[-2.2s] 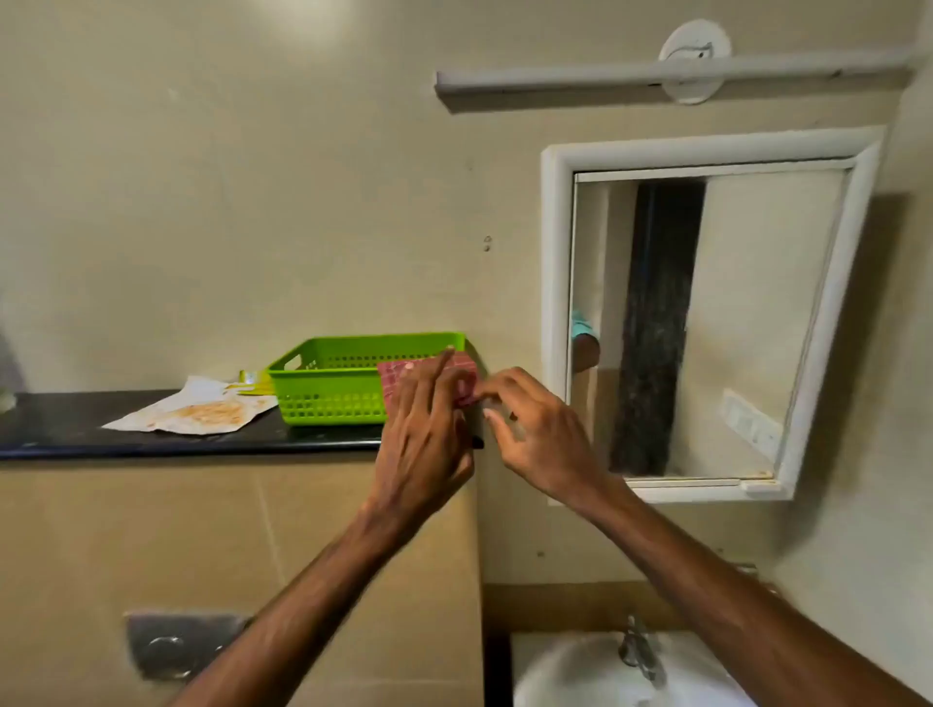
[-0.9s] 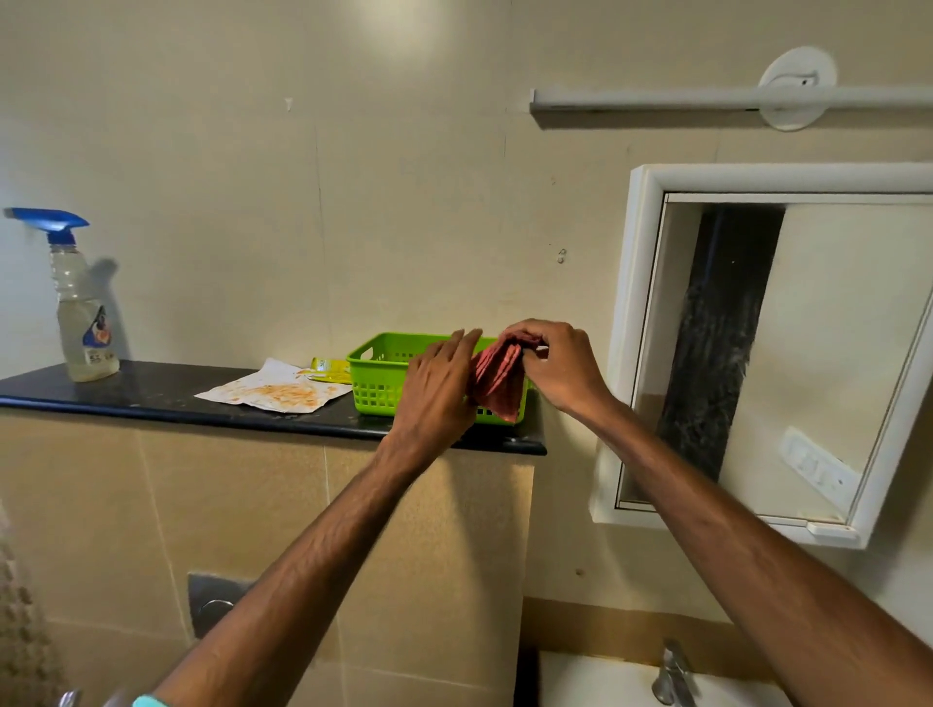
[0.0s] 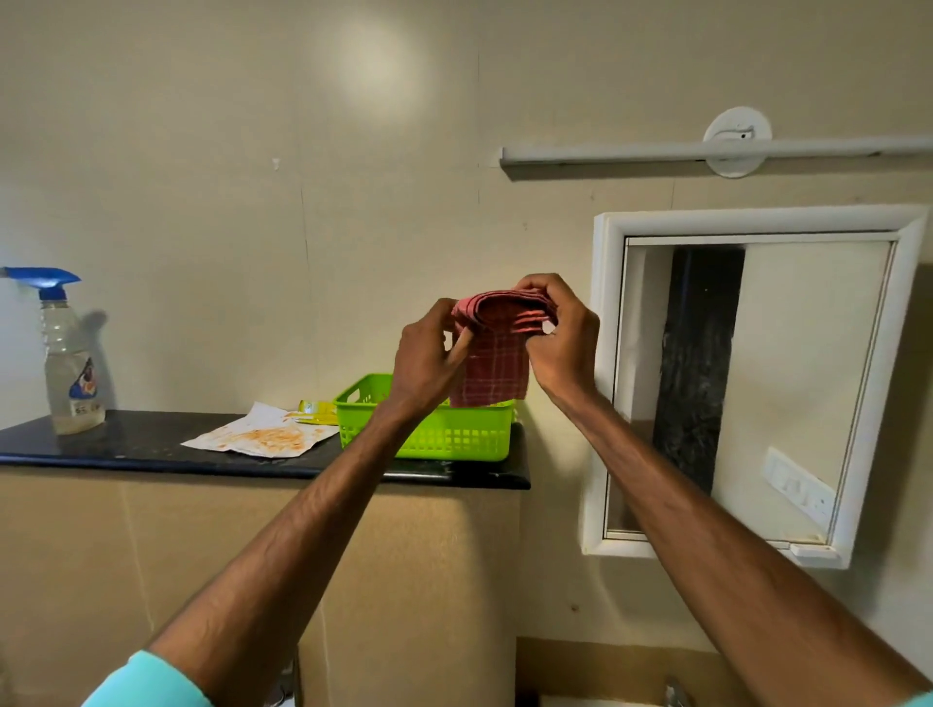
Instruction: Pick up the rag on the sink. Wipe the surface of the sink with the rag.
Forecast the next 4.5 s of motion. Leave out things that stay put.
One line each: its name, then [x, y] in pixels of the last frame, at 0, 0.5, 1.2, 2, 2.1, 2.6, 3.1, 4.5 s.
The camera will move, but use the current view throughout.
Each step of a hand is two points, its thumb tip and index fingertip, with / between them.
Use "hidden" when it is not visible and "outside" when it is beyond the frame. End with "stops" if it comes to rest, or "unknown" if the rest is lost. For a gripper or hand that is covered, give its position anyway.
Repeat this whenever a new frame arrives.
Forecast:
red checkered rag: [493, 347] [585, 484] outside outside outside outside outside outside
left hand: [471, 326]/[470, 320] [560, 445]/[568, 436] [602, 649]/[616, 644] outside outside outside outside outside
right hand: [540, 339]/[522, 294] [606, 433]/[603, 403] outside outside outside outside outside outside

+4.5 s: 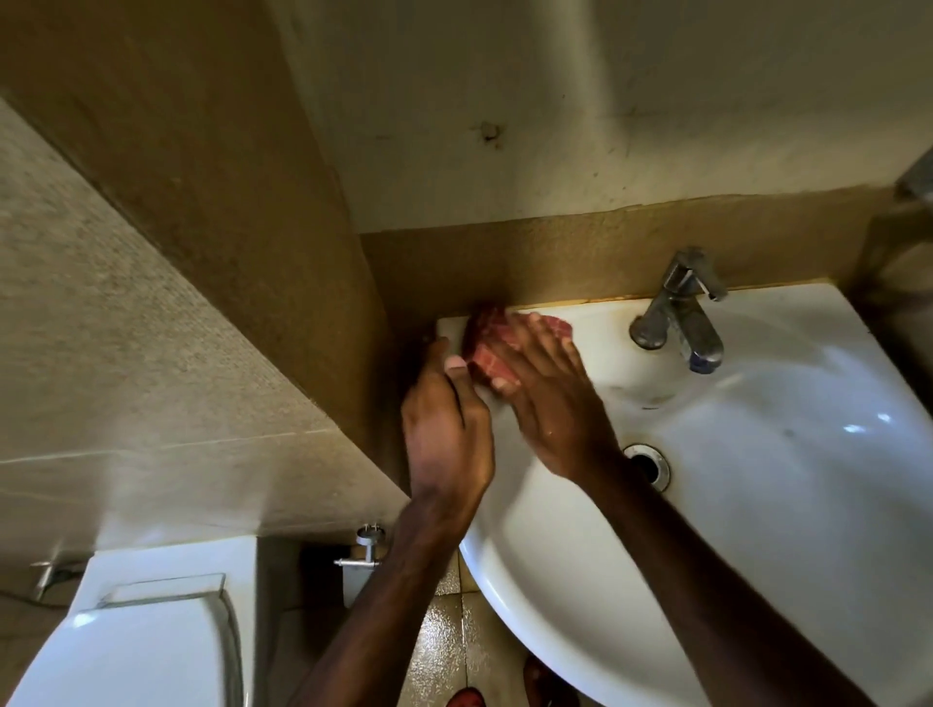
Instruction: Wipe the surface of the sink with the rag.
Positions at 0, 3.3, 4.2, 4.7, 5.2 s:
red checkered rag: [513, 348] [503, 423] [604, 383] [547, 403] [541, 405]
left hand: [453, 359]/[452, 340] [469, 368]/[462, 339] [453, 377]/[466, 342] [461, 385]/[476, 348] [460, 387]/[476, 349]
right hand: [510, 376]/[494, 334] [448, 473]/[456, 391] [568, 415]/[620, 397] [522, 419]/[576, 407] [511, 438]/[567, 417]

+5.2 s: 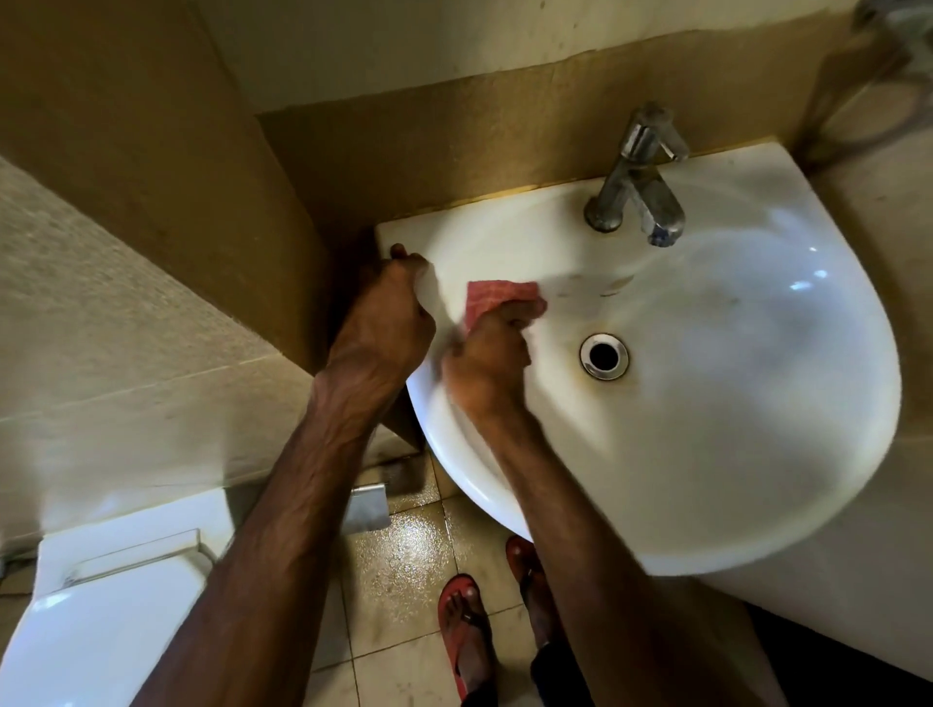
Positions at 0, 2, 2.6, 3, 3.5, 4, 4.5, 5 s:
red checkered rag: [499, 309] [437, 418] [471, 424] [510, 344] [548, 361] [539, 375] [551, 366] [550, 376]
right hand: [472, 347]/[526, 317] [396, 472]/[386, 404] [438, 439]/[452, 361] [470, 328]/[523, 312] [519, 370]/[559, 335] [525, 389]/[545, 361] [534, 387]/[537, 358] [514, 392]/[533, 362]

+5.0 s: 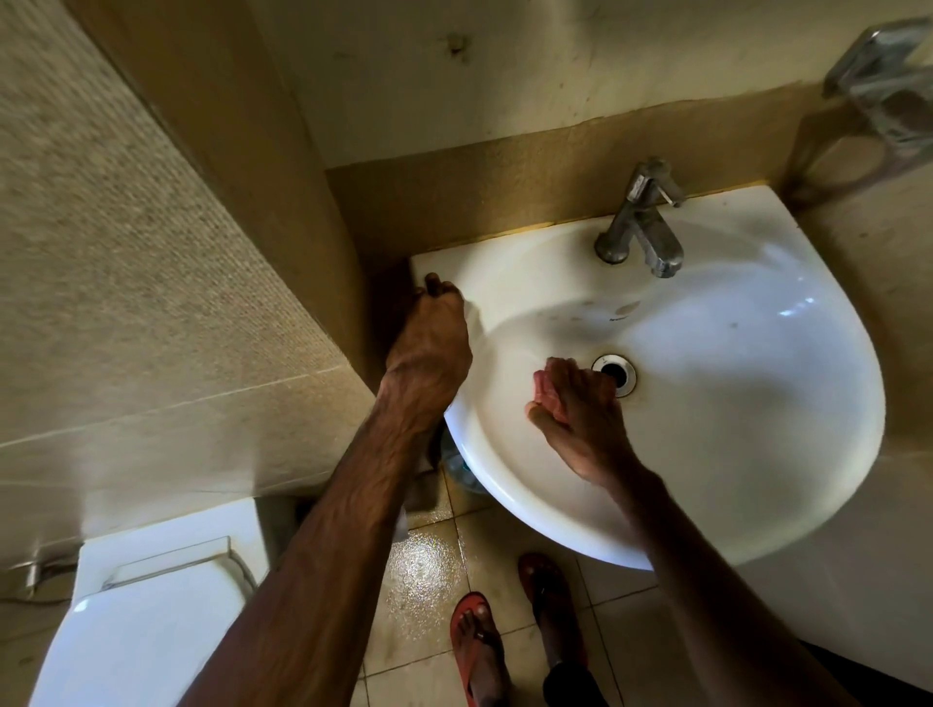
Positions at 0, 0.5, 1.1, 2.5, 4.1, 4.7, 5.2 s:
red checkered rag: [563, 392] [553, 291] [507, 276] [462, 313] [489, 407] [515, 415] [579, 398]
left hand: [445, 322]/[443, 280] [442, 332]/[437, 295] [432, 342]/[421, 297] [415, 308]/[410, 300] [455, 359]/[445, 296] [451, 371]/[441, 300] [449, 367]/[444, 300]
right hand: [530, 406]/[547, 380] [548, 287]/[547, 263] [489, 297]/[465, 271] [424, 372]/[416, 319] [469, 416]/[474, 378] [501, 443]/[485, 396] [557, 426]/[538, 393]

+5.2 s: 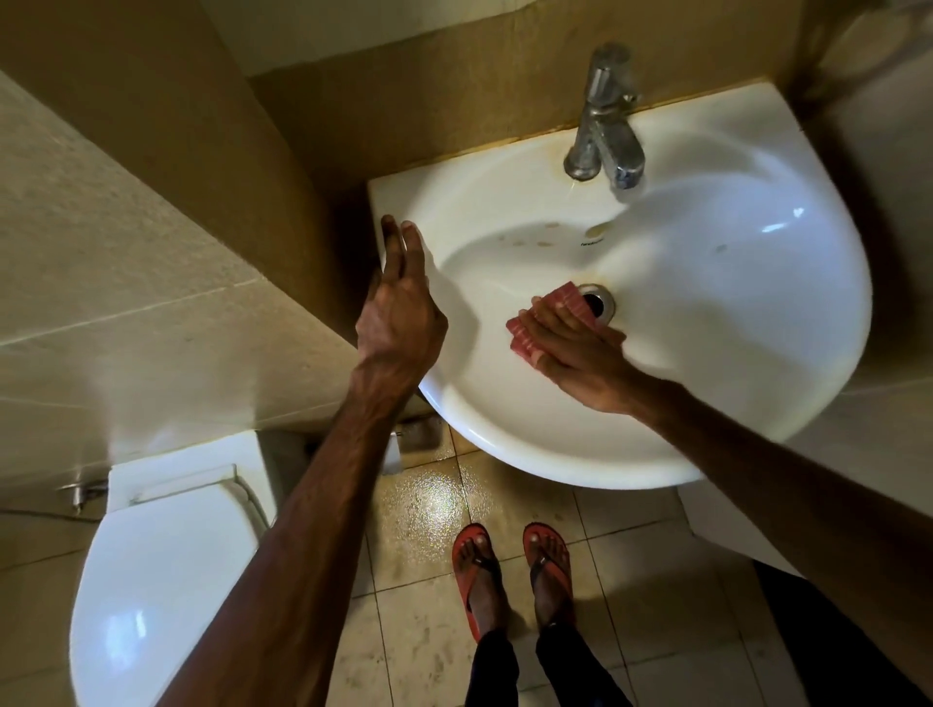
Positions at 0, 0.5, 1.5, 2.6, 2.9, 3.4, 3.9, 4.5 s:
red checkered rag: [557, 324] [546, 357] [494, 384] [480, 418] [605, 447] [611, 382] [627, 357] [632, 343]
left hand: [418, 292]/[408, 220] [427, 291]/[411, 221] [429, 276]/[410, 224] [428, 277]/[413, 225] [457, 302]/[446, 275] [508, 367]/[510, 351] [506, 371]/[511, 351] [506, 377]/[509, 356]
right hand: [532, 351]/[518, 321] [526, 376]/[506, 340] [477, 383]/[459, 348] [479, 453]/[475, 375] [575, 479]/[577, 415] [572, 389]/[584, 351] [582, 369]/[601, 326] [584, 356]/[599, 313]

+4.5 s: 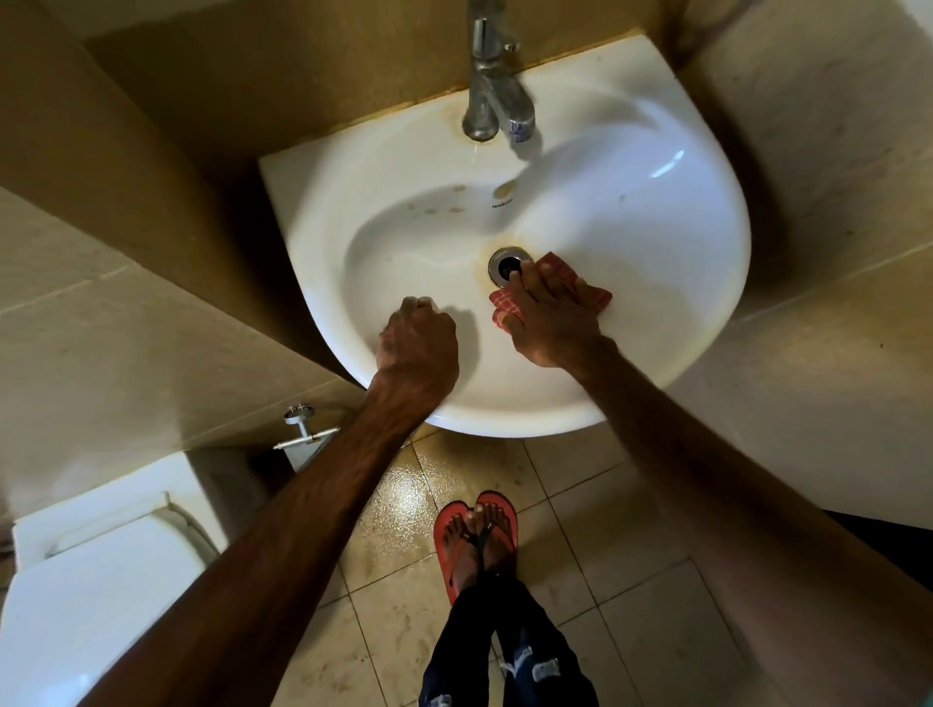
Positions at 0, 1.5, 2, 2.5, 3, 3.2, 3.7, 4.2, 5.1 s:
red checkered rag: [548, 296] [521, 400] [645, 365] [595, 387] [652, 319] [586, 315] [594, 327] [533, 270] [490, 312]
left hand: [428, 344]/[430, 324] [439, 347]/[432, 326] [444, 351]/[433, 327] [459, 347]/[438, 329] [497, 349]/[489, 329] [503, 352]/[491, 325] [505, 347]/[496, 321] [515, 351]/[496, 313] [444, 311]/[438, 302]
right hand: [506, 315]/[515, 272] [511, 437]/[469, 405] [637, 397]/[592, 376] [588, 414]/[539, 392] [595, 361]/[602, 360] [550, 343]/[538, 310] [578, 354]/[572, 341] [507, 306]/[493, 272] [481, 353]/[457, 298]

